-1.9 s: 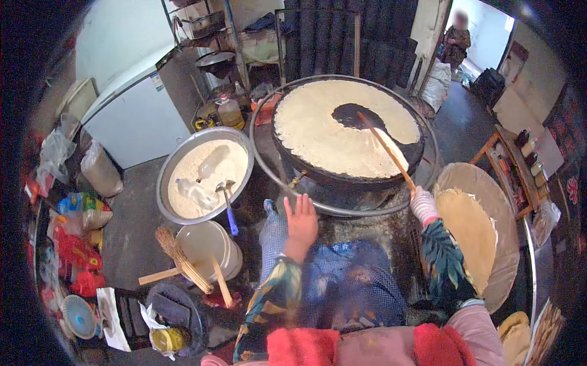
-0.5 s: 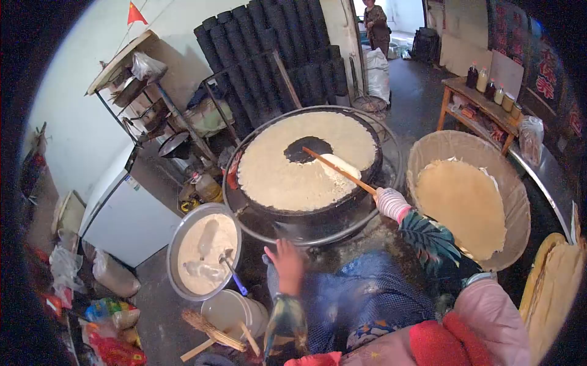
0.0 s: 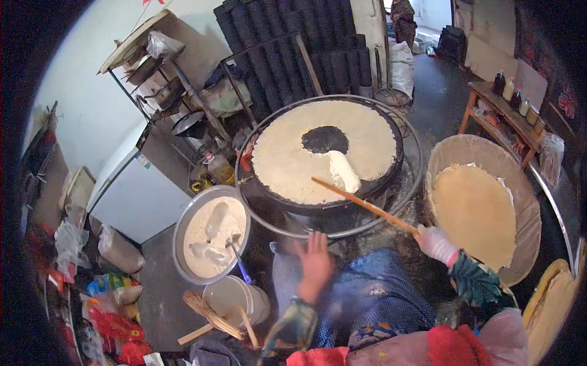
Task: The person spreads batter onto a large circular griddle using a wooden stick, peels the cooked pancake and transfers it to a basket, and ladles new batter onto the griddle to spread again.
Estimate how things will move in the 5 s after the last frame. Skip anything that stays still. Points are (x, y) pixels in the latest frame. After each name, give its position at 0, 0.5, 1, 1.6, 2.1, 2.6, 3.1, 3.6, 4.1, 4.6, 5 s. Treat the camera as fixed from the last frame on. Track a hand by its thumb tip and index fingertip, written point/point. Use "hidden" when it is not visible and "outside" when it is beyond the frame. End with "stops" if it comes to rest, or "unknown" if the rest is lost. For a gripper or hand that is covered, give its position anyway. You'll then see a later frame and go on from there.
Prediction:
thin wooden spreading stick: (365, 205) (337, 184) (344, 170) (350, 161) (340, 171) (351, 155) (357, 155) (349, 168) (362, 159) (357, 166) (347, 151)
lump of pale dough: (344, 171) (344, 171) (328, 156) (326, 150) (319, 149) (324, 140) (330, 138) (335, 142) (340, 140) (341, 136) (337, 134)
left hand: (327, 254)/(321, 235) (307, 249)/(301, 235) (304, 246)/(299, 231) (278, 239)/(273, 227) (316, 246)/(311, 232) (285, 242)/(277, 228) (313, 247)/(306, 232) (301, 242)/(297, 226) (345, 244)/(344, 241) (288, 239)/(285, 239) (260, 220)/(259, 220)
right hand: (417, 236)/(422, 235) (388, 202)/(394, 203) (389, 192)/(395, 194) (391, 184)/(397, 184) (390, 191)/(396, 191) (392, 180)/(397, 180) (398, 178)/(404, 181) (392, 191)/(397, 192) (397, 186)/(401, 187) (404, 186)/(410, 186) (382, 180)/(389, 181)

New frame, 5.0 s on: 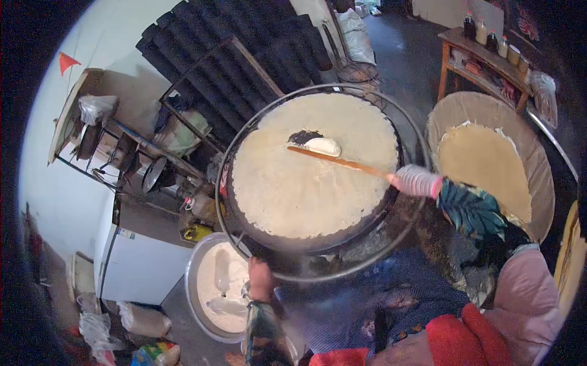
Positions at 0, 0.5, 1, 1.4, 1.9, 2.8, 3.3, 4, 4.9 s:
thin wooden spreading stick: (340, 162) (367, 173) (327, 183) (317, 206) (346, 222) (383, 205) (351, 202) (332, 237) (302, 251)
metal ladle with blue handle: (261, 307) (261, 307) (261, 307) (261, 307) (258, 306) (279, 224) (325, 194) (242, 298) (251, 314)
lump of pale dough: (323, 146) (322, 147) (293, 156) (284, 179) (305, 182) (334, 172) (322, 159) (223, 283) (248, 300)
left hand: (268, 269)/(267, 268) (287, 274)/(284, 274) (369, 314)/(355, 298) (287, 336)/(279, 335) (279, 319)/(268, 314) (302, 291)/(300, 283) (360, 225)/(347, 212) (254, 336)/(255, 335) (342, 284)/(341, 274)
right hand: (393, 186)/(400, 182) (400, 222)/(394, 208) (363, 220)/(358, 205) (351, 247)/(347, 232) (377, 270)/(369, 254) (410, 260)/(403, 245) (378, 253)/(370, 242) (396, 258)/(383, 248) (357, 273)/(346, 263)

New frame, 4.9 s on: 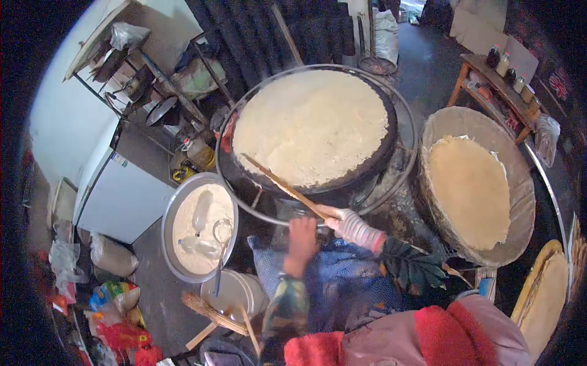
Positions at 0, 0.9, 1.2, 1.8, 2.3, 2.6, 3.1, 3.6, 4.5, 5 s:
thin wooden spreading stick: (286, 187) (354, 133) (330, 154) (351, 135) (303, 185) (343, 161) (372, 106) (375, 93) (248, 325) (239, 332)
left hand: (313, 233)/(314, 224) (355, 228)/(351, 216) (331, 233)/(326, 222) (270, 224)/(270, 216) (379, 256)/(382, 247) (371, 220)/(372, 207) (309, 228)/(306, 220) (236, 197)/(238, 197) (339, 276)/(338, 272) (329, 279)/(327, 270)
right hand: (329, 219)/(322, 209) (400, 165)/(385, 149) (365, 195)/(358, 182) (391, 172)/(381, 154) (353, 218)/(343, 206) (395, 196)/(382, 180) (403, 137)/(397, 127) (398, 119)/(393, 113) (302, 322)/(293, 311) (254, 359)/(258, 355)

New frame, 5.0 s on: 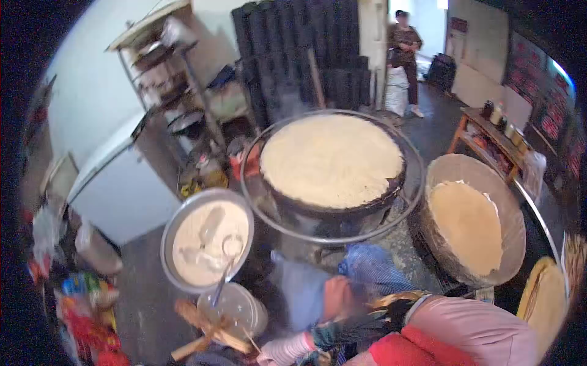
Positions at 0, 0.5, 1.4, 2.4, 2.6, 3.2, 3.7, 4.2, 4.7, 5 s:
long flat wooden scraper: (269, 341) (312, 310) (408, 197) (407, 190) (389, 187) (369, 205) (367, 174) (335, 226) (395, 194) (334, 217)
left hand: (349, 289)/(349, 280) (353, 288)/(350, 279) (401, 201)/(398, 183) (402, 198)/(399, 179) (376, 188)/(376, 178) (372, 215)/(358, 184) (362, 178)/(351, 166) (331, 235)/(316, 206) (391, 200)/(383, 184) (328, 215)/(318, 200)
right hand: outside (462, 263)/(440, 270) (439, 244)/(430, 241) (428, 249)/(425, 234) (422, 232)/(412, 226) (408, 269)/(404, 253) (402, 212)/(392, 210) (389, 268)/(382, 257) (428, 246)/(419, 245) (383, 266)/(375, 260)

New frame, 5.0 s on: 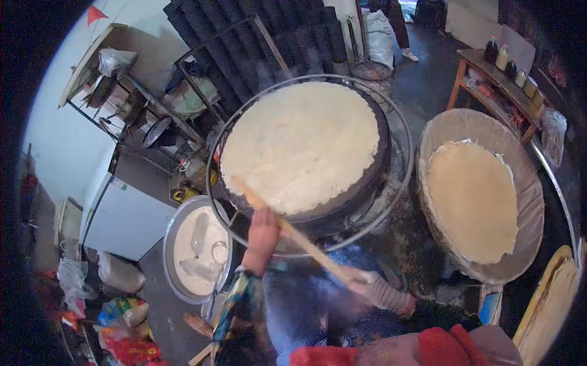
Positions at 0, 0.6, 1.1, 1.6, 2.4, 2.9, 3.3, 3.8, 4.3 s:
long flat wooden scraper: (292, 232) (374, 186) (267, 205) (395, 183) (316, 173) (348, 181) (276, 202) (318, 158) (367, 185)
left hand: (288, 228)/(273, 213) (374, 185)/(364, 162) (266, 206)/(250, 190) (397, 191)/(393, 155) (318, 176)/(297, 155) (346, 177)/(329, 156) (243, 240)/(226, 229) (320, 263)/(308, 249) (372, 193)/(362, 163)
right hand: (352, 287)/(345, 276) (395, 265)/(391, 247) (315, 245)/(308, 233) (411, 272)/(413, 256) (370, 228)/(361, 205) (387, 229)/(383, 221) (336, 264)/(331, 249) (372, 279)/(375, 260) (401, 264)/(395, 253)

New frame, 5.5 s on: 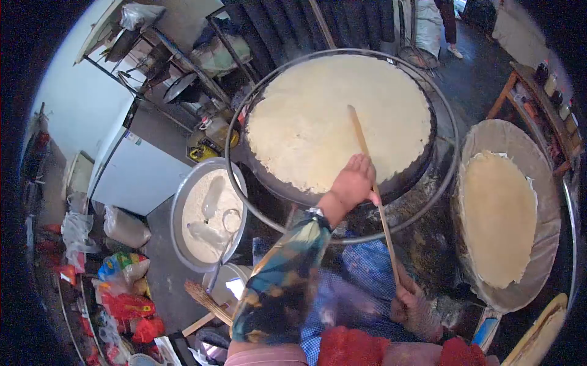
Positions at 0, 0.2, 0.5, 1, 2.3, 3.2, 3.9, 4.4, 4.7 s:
long flat wooden scraper: (377, 194) (344, 191) (307, 226) (418, 201) (310, 222) (364, 155) (393, 147) (404, 118) (410, 97)
left hand: (376, 197)/(369, 166) (345, 185)/(335, 167) (298, 223)/(278, 196) (417, 205)/(410, 170) (365, 277)/(356, 257) (361, 156)/(348, 135) (274, 226)/(260, 208) (298, 232)/(293, 230) (290, 226)/(284, 226)
right hand: (399, 288)/(398, 269) (387, 275)/(378, 261) (359, 280)/(356, 259) (436, 293)/(431, 279) (381, 296)/(373, 279) (412, 231)/(399, 218) (444, 217)/(443, 199) (448, 179)/(444, 160) (437, 148)/(435, 137)

